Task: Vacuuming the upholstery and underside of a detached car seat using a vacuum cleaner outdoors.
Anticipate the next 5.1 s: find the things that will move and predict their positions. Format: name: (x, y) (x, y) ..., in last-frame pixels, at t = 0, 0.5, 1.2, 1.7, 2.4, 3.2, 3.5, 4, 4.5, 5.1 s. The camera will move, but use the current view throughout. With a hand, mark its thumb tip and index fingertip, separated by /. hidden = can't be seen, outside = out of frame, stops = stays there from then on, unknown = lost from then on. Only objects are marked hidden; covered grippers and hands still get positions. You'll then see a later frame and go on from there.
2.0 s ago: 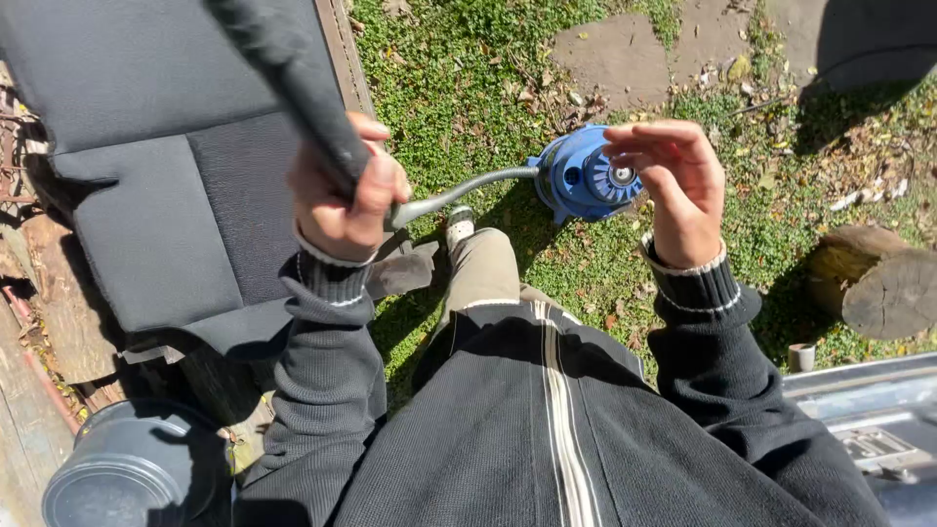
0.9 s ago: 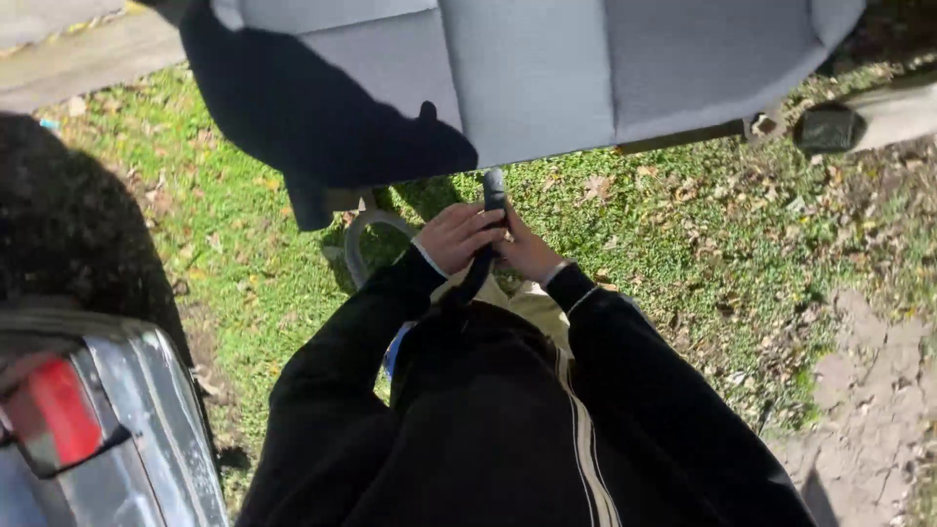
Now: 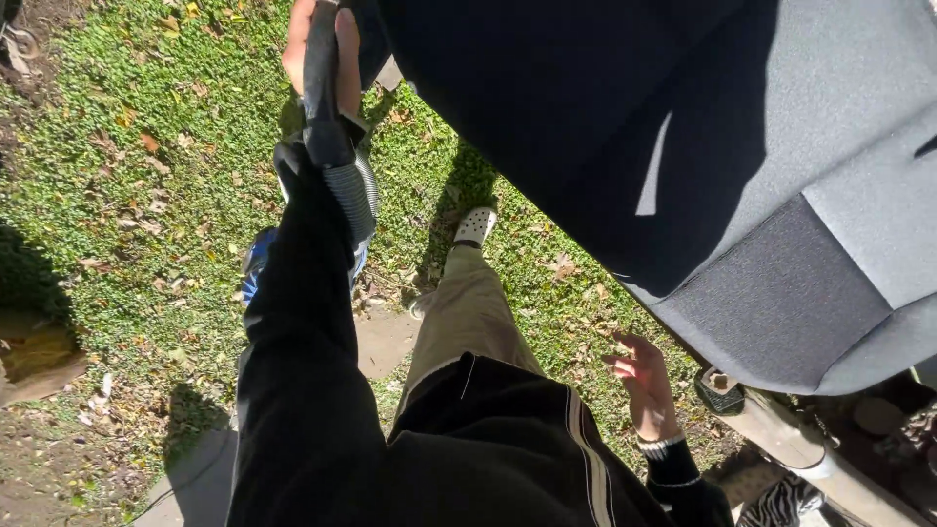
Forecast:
vacuum hose with black nozzle handle: (321, 76) (309, 126) (371, 194) (435, 245) (533, 331) (498, 303) (549, 317) (556, 326) (539, 301) (497, 231)
left hand: (350, 46)/(334, 15) (322, 71)/(295, 50) (377, 142)/(360, 129) (443, 199)/(425, 189) (550, 299)/(536, 282) (517, 274)/(521, 262) (574, 294)/(574, 291) (581, 309)/(590, 295) (562, 283)/(576, 272) (521, 198)/(520, 181)
right hand: (622, 380)/(624, 340) (707, 282)/(746, 246) (727, 257)/(779, 204) (731, 248)/(787, 191) (729, 247)/(787, 186) (718, 248)/(779, 188) (715, 248)/(776, 189) (708, 254)/(766, 197) (704, 254)/(765, 199) (718, 264)/(773, 212)

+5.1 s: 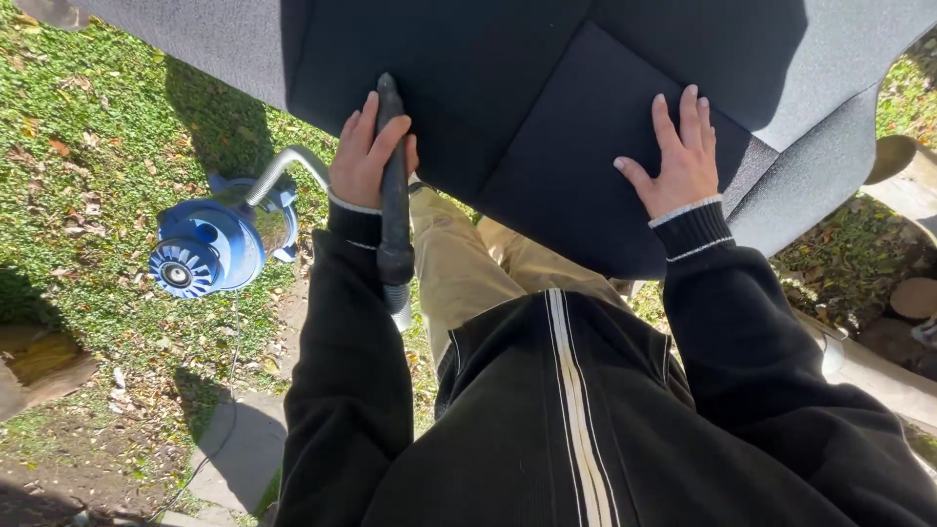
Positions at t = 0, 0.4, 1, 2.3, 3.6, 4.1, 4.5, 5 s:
vacuum hose with black nozzle handle: (394, 179) (408, 170) (497, 211) (479, 232) (459, 244) (423, 232) (385, 215) (326, 184)
left hand: (411, 137)/(403, 118) (425, 129)/(421, 111) (518, 195)/(529, 171) (504, 206)/(513, 184) (470, 226)/(479, 209) (445, 214)/(446, 194) (395, 190)/(392, 161) (338, 151)/(320, 146)
right hand: (622, 163)/(661, 97) (623, 164)/(661, 99) (619, 166)/(656, 102) (604, 154)/(647, 87) (615, 154)/(649, 88) (613, 149)/(654, 82) (625, 148)/(657, 80) (622, 143)/(658, 74)

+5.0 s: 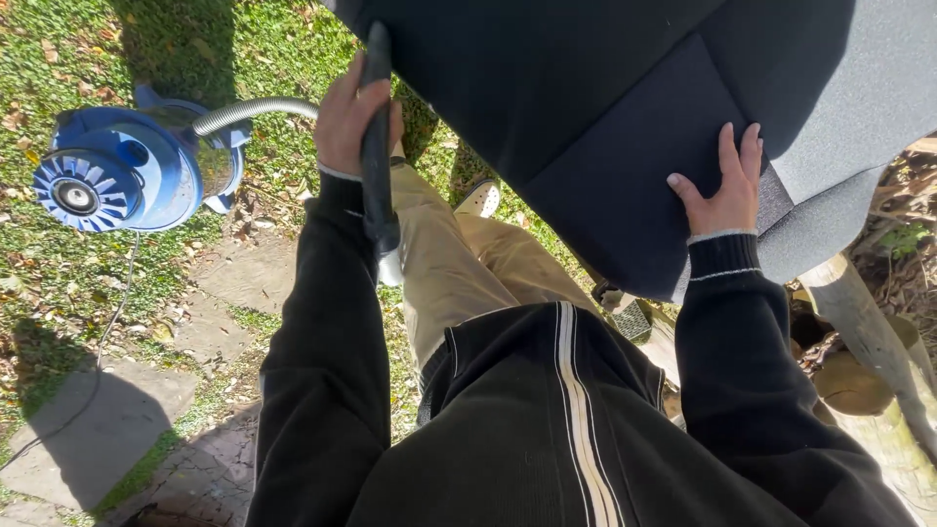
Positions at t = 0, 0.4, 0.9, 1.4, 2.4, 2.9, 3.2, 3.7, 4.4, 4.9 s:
vacuum hose with black nozzle handle: (376, 135) (366, 120) (365, 125) (427, 150) (422, 92) (410, 24) (463, 114) (449, 51) (519, 124) (501, 64)
left hand: (399, 102)/(385, 91) (388, 83)/(366, 69) (378, 81)/(366, 64) (451, 149)/(454, 117) (452, 75)/(468, 52) (452, 3)/outside (480, 105)/(509, 84) (482, 38)/outside (544, 97)/(567, 84) (530, 58)/(560, 18)
right hand: (675, 182)/(730, 127) (675, 184)/(729, 129) (671, 189)/(724, 135) (666, 187)/(783, 162) (643, 186)/(735, 185) (637, 198)/(725, 195) (633, 200)/(720, 202) (636, 199)/(717, 200) (625, 199)/(708, 201) (632, 197)/(709, 202)

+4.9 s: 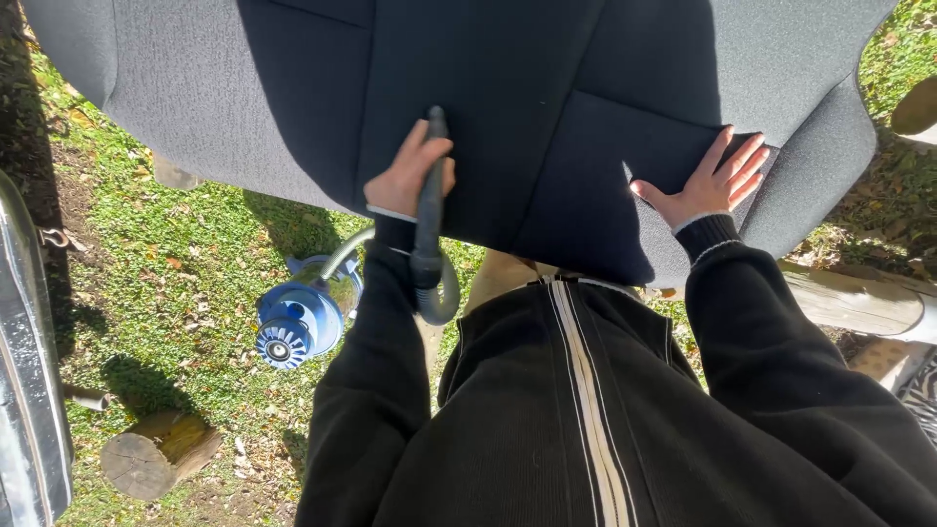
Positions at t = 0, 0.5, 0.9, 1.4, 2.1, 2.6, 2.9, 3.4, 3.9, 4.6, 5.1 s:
vacuum hose with black nozzle handle: (430, 195) (368, 162) (375, 156) (364, 137) (409, 127) (375, 98) (444, 118) (391, 86) (379, 74) (411, 92) (355, 88)
left hand: (450, 173)/(445, 145) (386, 130)/(371, 100) (396, 124)/(377, 93) (385, 102)/(367, 75) (429, 106)/(425, 67) (393, 58)/(379, 28) (461, 84)/(468, 58) (413, 51)/(399, 14) (398, 36)/(383, 4) (433, 67)/(429, 28) (375, 46)/(356, 18)

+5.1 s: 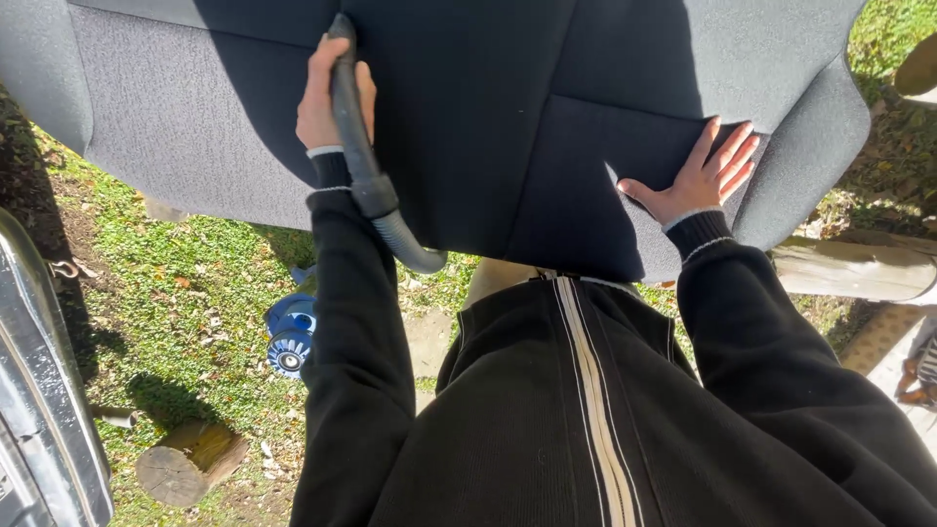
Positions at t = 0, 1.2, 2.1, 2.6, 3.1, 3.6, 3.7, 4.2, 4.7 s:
vacuum hose with black nozzle handle: (348, 114) (361, 128) (361, 134) (415, 155) (467, 179) (422, 175) (360, 166) (397, 175) (461, 198)
left hand: (365, 71)/(344, 46) (379, 92)/(358, 64) (376, 96)/(358, 71) (423, 108)/(423, 96) (480, 156)/(482, 129) (439, 152)/(432, 119) (373, 129)/(356, 106) (376, 118)/(395, 121) (478, 178)/(473, 148)
right hand: (623, 180)/(717, 121) (626, 177)/(722, 119) (625, 176)/(724, 121) (632, 180)/(733, 120) (636, 173)/(730, 112) (638, 171)/(735, 113) stops

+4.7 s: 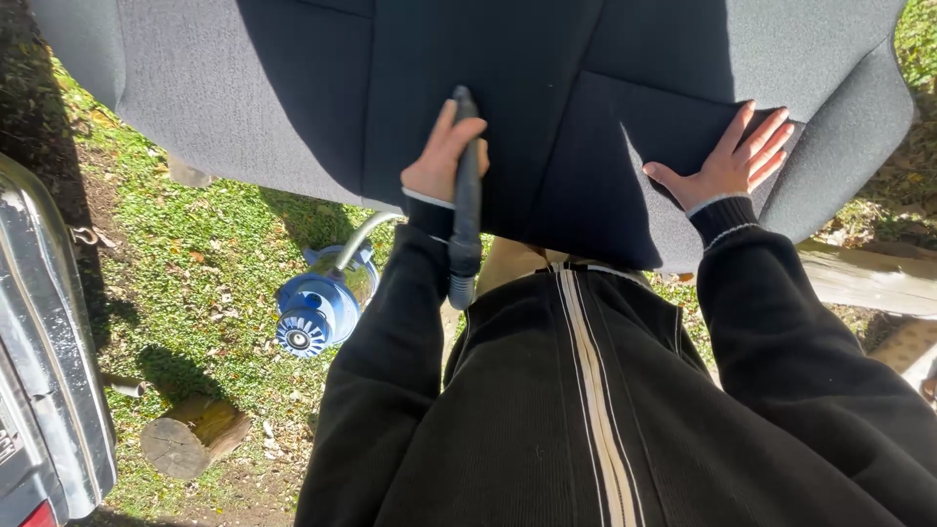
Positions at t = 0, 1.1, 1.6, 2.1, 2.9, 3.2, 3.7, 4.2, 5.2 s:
vacuum hose with black nozzle handle: (467, 179) (378, 163) (430, 188) (480, 212) (476, 226) (393, 212) (455, 235) (510, 267) (436, 224)
left hand: (485, 160)/(481, 128) (396, 124)/(377, 104) (421, 134)/(432, 132) (493, 190)/(494, 168) (481, 182)/(464, 158) (406, 177)/(389, 160) (469, 212)/(464, 190) (513, 252)/(532, 237) (451, 194)/(443, 175)

